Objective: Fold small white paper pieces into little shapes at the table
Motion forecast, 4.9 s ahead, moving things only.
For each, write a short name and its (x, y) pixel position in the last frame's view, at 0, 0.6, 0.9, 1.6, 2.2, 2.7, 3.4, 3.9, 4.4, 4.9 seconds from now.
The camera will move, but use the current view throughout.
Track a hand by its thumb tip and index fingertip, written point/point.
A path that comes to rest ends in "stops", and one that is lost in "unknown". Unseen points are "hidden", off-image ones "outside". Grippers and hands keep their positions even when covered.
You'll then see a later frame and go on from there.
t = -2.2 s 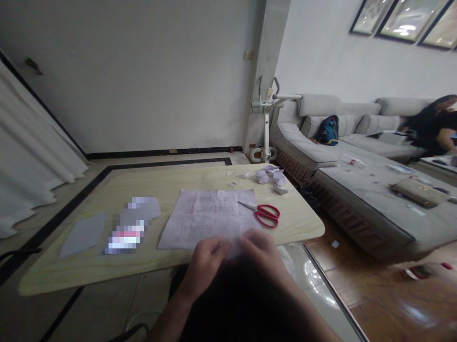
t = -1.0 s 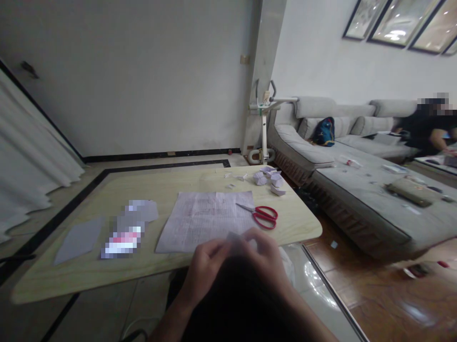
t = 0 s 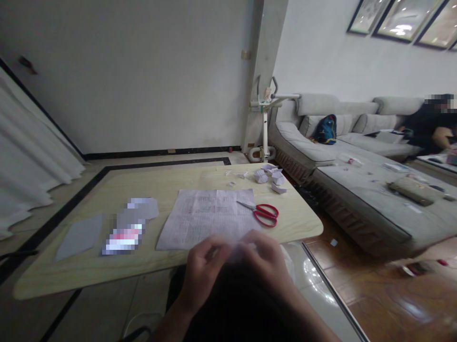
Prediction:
left hand: (231, 244)/(230, 253) (235, 243)/(236, 253) (232, 242)/(234, 250) (229, 239)/(226, 254) (224, 236)/(227, 252) (227, 239)/(230, 252) (224, 240)/(228, 249) (222, 246)/(225, 258) stops
right hand: (241, 243)/(241, 252) (243, 236)/(245, 244) (239, 237)/(239, 240) (239, 239)/(236, 230) (238, 240)/(230, 225) (239, 240)/(235, 234) (238, 242)/(236, 246) stops

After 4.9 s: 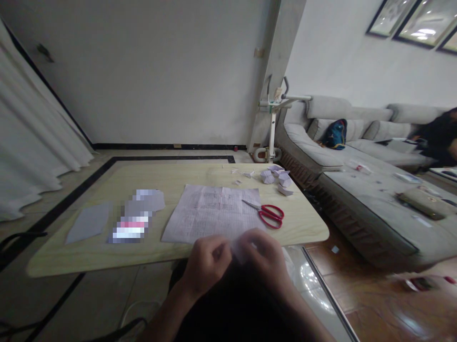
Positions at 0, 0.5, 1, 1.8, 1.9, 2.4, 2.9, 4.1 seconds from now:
small folded white paper: (238, 251) (237, 246) (238, 246) (237, 240) (238, 242) (233, 249) (235, 244) (233, 245)
left hand: (228, 246)/(233, 255) (224, 242)/(227, 253) (226, 240)/(228, 246) (235, 237)/(234, 234) (235, 238)/(237, 233) (241, 251)/(241, 228) (244, 248)/(246, 244) (243, 244)/(243, 250)
right hand: (243, 243)/(242, 247) (242, 250)/(235, 247) (242, 244)/(238, 244) (241, 251)/(235, 241) (245, 246)/(241, 235) (242, 240)/(240, 245) (243, 236)/(241, 242) (243, 241)/(243, 249)

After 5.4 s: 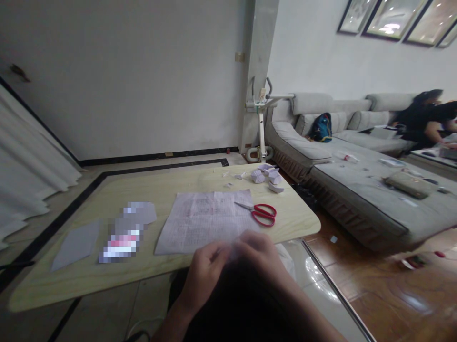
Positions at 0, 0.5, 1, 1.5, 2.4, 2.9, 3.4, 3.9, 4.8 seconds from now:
small folded white paper: (231, 251) (235, 251) (232, 253) (233, 251) (228, 257) (223, 254) (224, 248) (233, 248) (241, 257)
left hand: (231, 246)/(235, 256) (234, 246)/(238, 255) (227, 246)/(230, 260) (228, 245)/(231, 256) (225, 242)/(225, 253) (217, 237)/(219, 247) (217, 235)/(219, 244) (228, 243)/(228, 258) (235, 256)/(235, 271)
right hand: (235, 242)/(241, 253) (237, 241)/(240, 250) (234, 242)/(239, 252) (234, 242)/(241, 252) (228, 252)/(238, 260) (227, 252)/(234, 262) (227, 249)/(235, 258) (236, 242)/(244, 253) (239, 242)/(242, 248)

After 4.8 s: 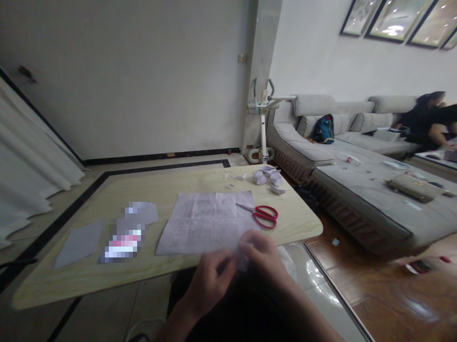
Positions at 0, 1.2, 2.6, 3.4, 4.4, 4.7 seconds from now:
small folded white paper: (242, 258) (241, 245) (238, 254) stops
left hand: (236, 258)/(237, 273) (233, 252)/(240, 240) (231, 254)/(241, 247) (239, 255)/(247, 252) stops
right hand: (240, 244)/(243, 250) (243, 235)/(245, 244) (243, 247)/(243, 252) (244, 248)/(247, 255) (241, 243)/(243, 253) (240, 245)/(241, 253)

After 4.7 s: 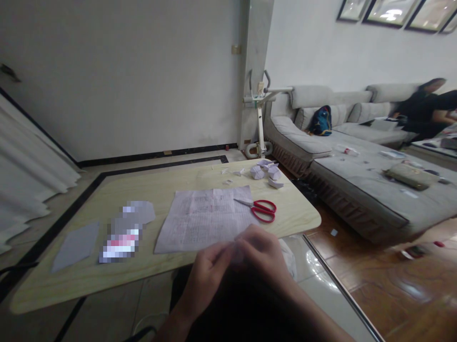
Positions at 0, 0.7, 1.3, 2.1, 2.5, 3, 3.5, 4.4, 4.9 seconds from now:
left hand: (236, 245)/(244, 246) (236, 246)/(244, 246) (237, 246)/(246, 246) (234, 248)/(238, 264) (234, 251)/(240, 259) (229, 251)/(233, 262) (225, 246)/(228, 259) (229, 248)/(229, 263) (228, 243)/(233, 244)

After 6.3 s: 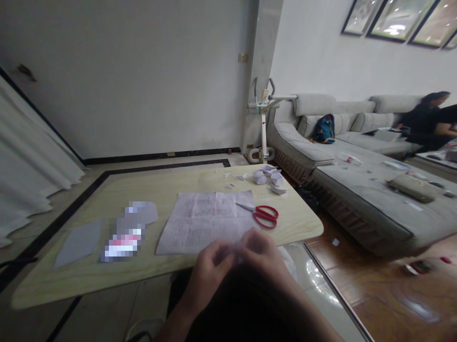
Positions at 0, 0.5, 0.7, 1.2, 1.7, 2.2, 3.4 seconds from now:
small folded white paper: (238, 250) (227, 256) (227, 256) (229, 255) (229, 254) (230, 251) (239, 254)
left hand: (237, 250)/(237, 254) (236, 253)/(235, 261) (235, 254)/(236, 260) (231, 248)/(230, 262) (237, 251)/(234, 262) (236, 252)/(236, 260) (232, 248)/(234, 258)
right hand: (234, 248)/(243, 248) (237, 246)/(241, 254) (237, 243)/(242, 252) (236, 251)/(250, 261) (236, 249)/(247, 263) (235, 248)/(240, 263) (238, 245)/(248, 254)

